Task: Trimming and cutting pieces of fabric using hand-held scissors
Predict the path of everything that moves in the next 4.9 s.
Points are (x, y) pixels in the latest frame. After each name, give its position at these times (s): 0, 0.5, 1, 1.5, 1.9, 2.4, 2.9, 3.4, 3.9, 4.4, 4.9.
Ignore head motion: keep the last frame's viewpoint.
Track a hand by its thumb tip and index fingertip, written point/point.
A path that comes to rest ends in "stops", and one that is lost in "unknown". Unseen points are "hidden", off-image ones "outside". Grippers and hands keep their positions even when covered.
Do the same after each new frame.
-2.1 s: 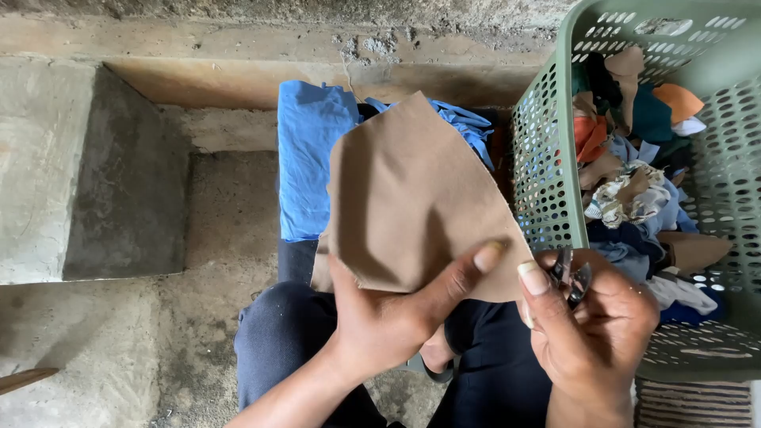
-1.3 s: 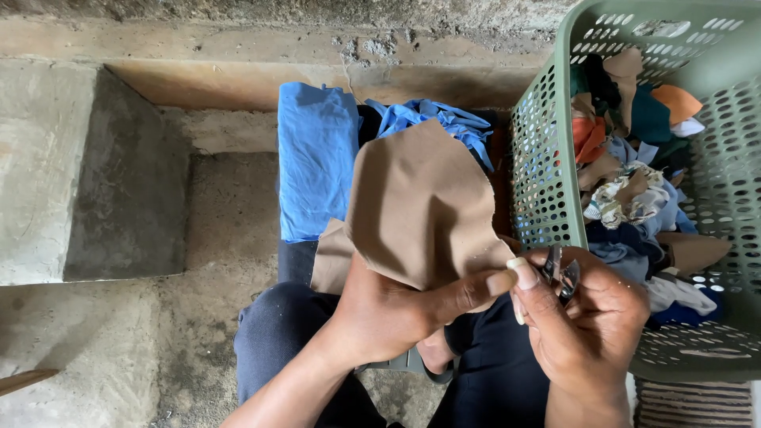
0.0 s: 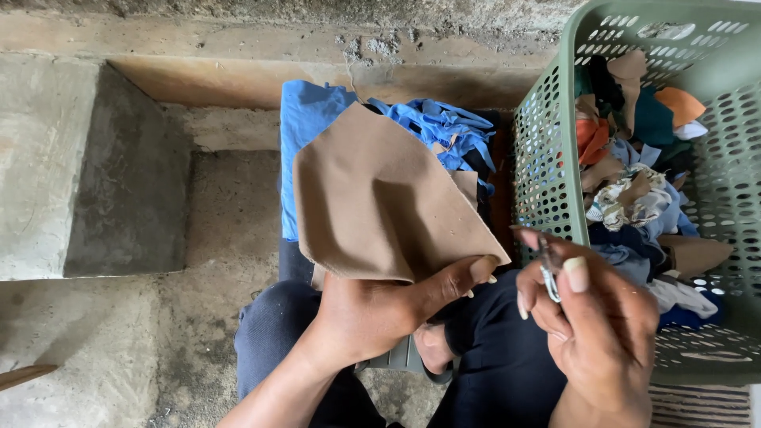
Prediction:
tan fabric piece: (386, 200) (392, 207) (390, 206) (387, 206) (389, 207) (389, 207) (388, 207) (390, 208) (398, 211) stops
small metal thread snips: (548, 269) (524, 280) (520, 276) (518, 270) (520, 271) stops
left hand: (470, 268)/(443, 228) (489, 277)/(469, 312) (489, 272)/(446, 323) (489, 269)/(432, 333) (489, 270)/(434, 333) (492, 271)/(447, 320) (492, 270)/(451, 311) (492, 273)/(438, 332) (498, 280)/(446, 329) (498, 278)/(478, 306) (502, 278)/(457, 322)
right hand: (571, 276)/(534, 239) (538, 281)/(516, 321) (533, 278)/(541, 331) (531, 273)/(522, 319) (534, 272)/(522, 317) (532, 272)/(528, 320) (531, 271)/(527, 323) (528, 268)/(528, 323) (535, 275)/(529, 323) (536, 272)/(531, 323) (535, 273)/(535, 328)

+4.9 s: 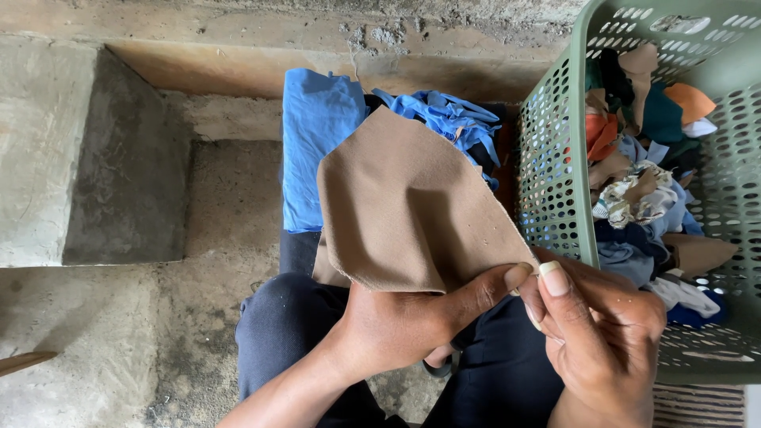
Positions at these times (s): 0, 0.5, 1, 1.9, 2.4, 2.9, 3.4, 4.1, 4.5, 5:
left hand: (515, 276)/(467, 319) (516, 276)/(477, 315) (509, 279)/(501, 298) (508, 264)/(440, 339) (514, 273)/(471, 313) (518, 273)/(477, 313) (526, 272)/(467, 326) (528, 274)/(458, 330) (516, 269)/(481, 281) (525, 269)/(460, 329)
right hand: (550, 271)/(547, 327) (550, 269)/(552, 329) (556, 270)/(552, 324) (563, 274)/(549, 329) (553, 277)/(566, 337) (553, 273)/(561, 336) (552, 270)/(556, 333) (554, 269)/(559, 333) (555, 267)/(551, 331) (556, 273)/(565, 339)

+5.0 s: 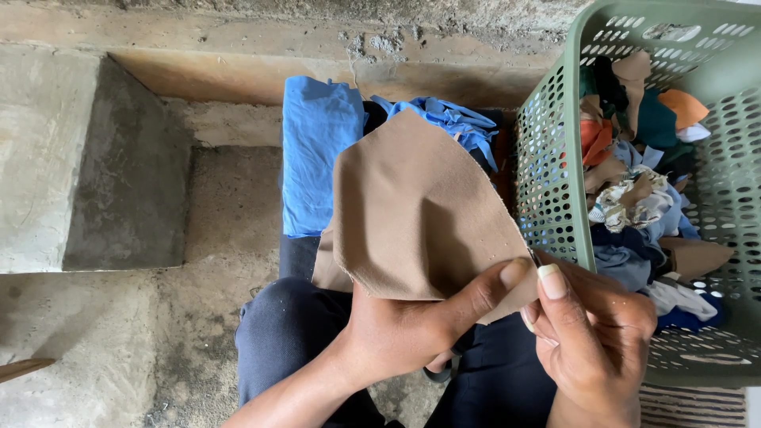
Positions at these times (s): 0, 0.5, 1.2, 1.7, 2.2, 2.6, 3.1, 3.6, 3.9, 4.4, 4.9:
tan fabric piece: (422, 216) (425, 216) (439, 223) (441, 210) (443, 218) (443, 217) (435, 219) (434, 221) (429, 219) stops
small metal thread snips: (535, 263) (543, 268) (571, 293) (582, 299) (582, 306) (578, 310) (576, 313) (577, 289) (550, 278) (544, 273) (545, 271)
left hand: (518, 270)/(455, 329) (499, 254)/(446, 332) (491, 263)/(466, 339) (485, 254)/(464, 180) (495, 253)/(479, 223) (498, 255)/(484, 199) (502, 273)/(449, 352) (505, 285)/(450, 155) (510, 286)/(463, 315) (506, 274)/(450, 309) (501, 286)/(398, 168)
right hand: (548, 275)/(559, 339) (557, 277)/(566, 334) (526, 286)/(524, 287) (535, 281)/(546, 282) (537, 289)/(549, 290) (532, 293)/(543, 298) (536, 299)/(546, 294) (617, 301)/(581, 273) (568, 288)/(535, 257) (561, 285)/(531, 257) (561, 283)/(534, 258)

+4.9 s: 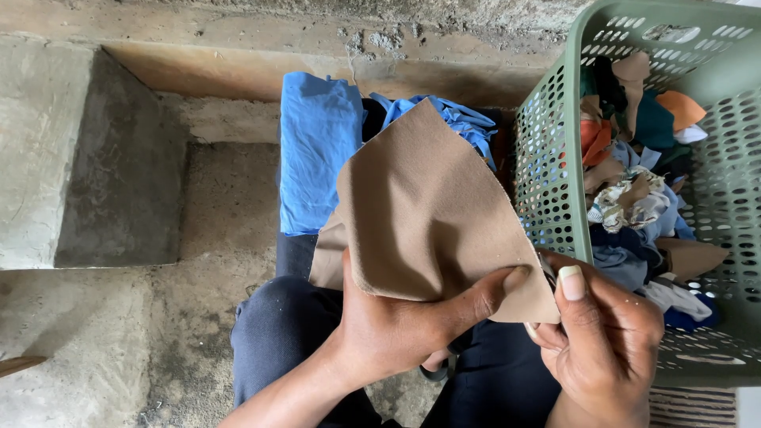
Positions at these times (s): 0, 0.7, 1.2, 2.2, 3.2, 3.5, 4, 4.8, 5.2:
left hand: (507, 286)/(403, 166) (511, 288)/(393, 170) (510, 288)/(397, 162) (504, 284)/(402, 174) (502, 283)/(398, 173) (499, 284)/(389, 174) (502, 288)/(382, 171) (500, 283)/(401, 172) (497, 280)/(385, 168)

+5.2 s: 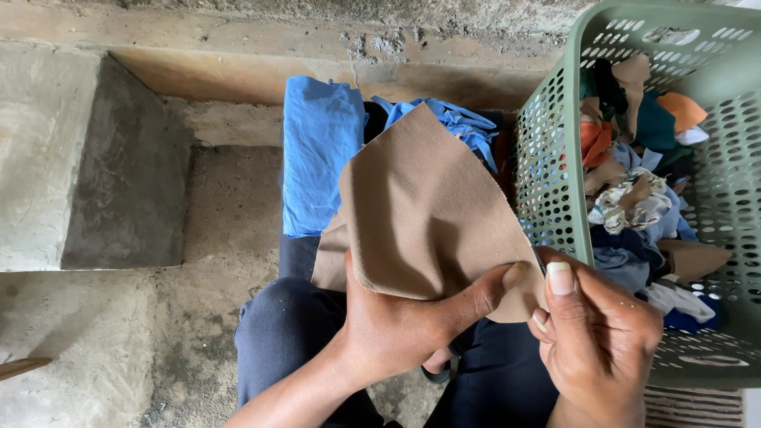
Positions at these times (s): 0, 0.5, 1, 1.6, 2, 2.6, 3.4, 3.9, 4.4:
tan fabric piece: (432, 216) (441, 222) (445, 222) (446, 222) (445, 222) (442, 228) (459, 230) (449, 225) (446, 225)
small metal thread snips: (541, 264) (546, 268) (546, 267) (546, 266) (552, 269) (568, 294) (550, 275) (547, 270) (545, 267)
left hand: (496, 278)/(386, 170) (518, 286)/(474, 276) (521, 277)/(454, 332) (521, 278)/(452, 334) (526, 280)/(451, 332) (496, 261)/(483, 208) (520, 277)/(461, 323) (517, 265)/(458, 300) (515, 260)/(447, 298)
right hand: (555, 274)/(531, 252) (563, 274)/(537, 254) (569, 274)/(537, 254) (565, 272)/(537, 256) (578, 265)/(552, 252) (530, 290)/(530, 283) (570, 280)/(530, 257) (565, 277)/(542, 324) (565, 275)/(554, 336)

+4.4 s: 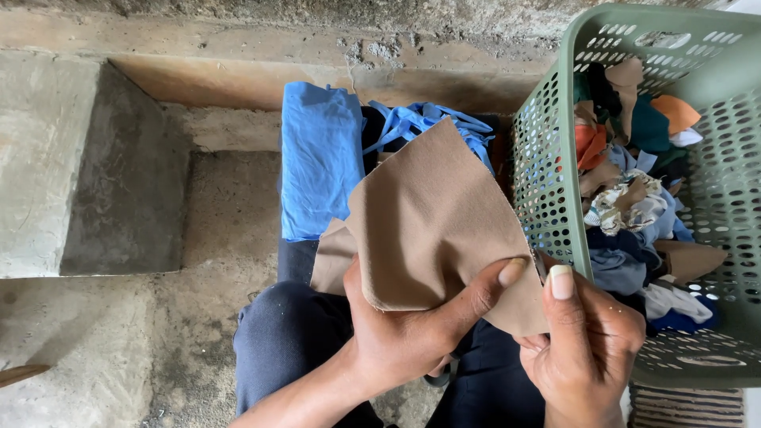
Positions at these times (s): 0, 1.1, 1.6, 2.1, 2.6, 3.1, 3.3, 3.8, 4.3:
left hand: (508, 261)/(442, 298) (505, 264)/(451, 291) (503, 260)/(433, 310) (504, 258)/(422, 306) (503, 258)/(426, 307) (503, 258)/(430, 303) (505, 259)/(441, 297) (506, 262)/(441, 303) (508, 264)/(445, 295)
right hand: (558, 275)/(548, 336) (556, 275)/(525, 285) (556, 272)/(533, 322) (555, 273)/(522, 295) (552, 271)/(519, 303) (552, 274)/(521, 288) (553, 273)/(521, 311) (553, 275)/(526, 310) (552, 273)/(521, 296)

